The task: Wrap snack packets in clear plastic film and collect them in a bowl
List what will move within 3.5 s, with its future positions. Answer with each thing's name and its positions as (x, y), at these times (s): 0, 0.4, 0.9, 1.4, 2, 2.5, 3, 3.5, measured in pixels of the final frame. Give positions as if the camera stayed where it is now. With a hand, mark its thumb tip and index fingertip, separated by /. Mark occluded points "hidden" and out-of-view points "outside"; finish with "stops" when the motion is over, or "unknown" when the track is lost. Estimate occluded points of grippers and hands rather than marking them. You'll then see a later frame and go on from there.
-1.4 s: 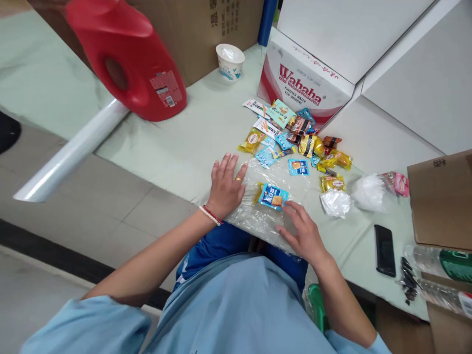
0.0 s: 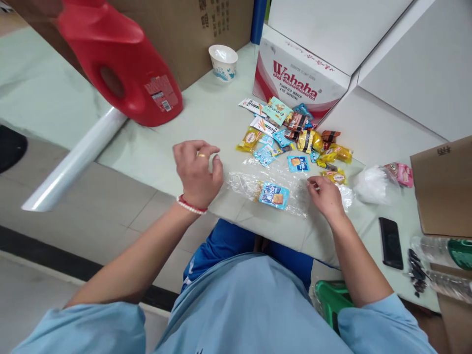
blue and yellow snack packet stack: (273, 196) (277, 197) (275, 195) (267, 194) (274, 193) (273, 191) (267, 186) (267, 189)
clear plastic film sheet: (268, 192) (267, 190) (268, 193) (266, 193) (282, 196) (278, 193) (268, 186) (267, 189)
left hand: (220, 163)/(222, 156) (271, 198)/(276, 193) (271, 197)/(273, 195) (236, 174)/(238, 175) (273, 194)/(275, 197) (271, 204)/(281, 194) (269, 207)/(278, 202) (268, 191)/(263, 185)
right hand: (307, 185)/(305, 182) (278, 172)/(280, 162) (279, 182)/(278, 183) (266, 209)/(257, 195) (266, 216)/(259, 207) (294, 199)/(295, 194) (275, 183)/(274, 186) (275, 190)/(275, 192)

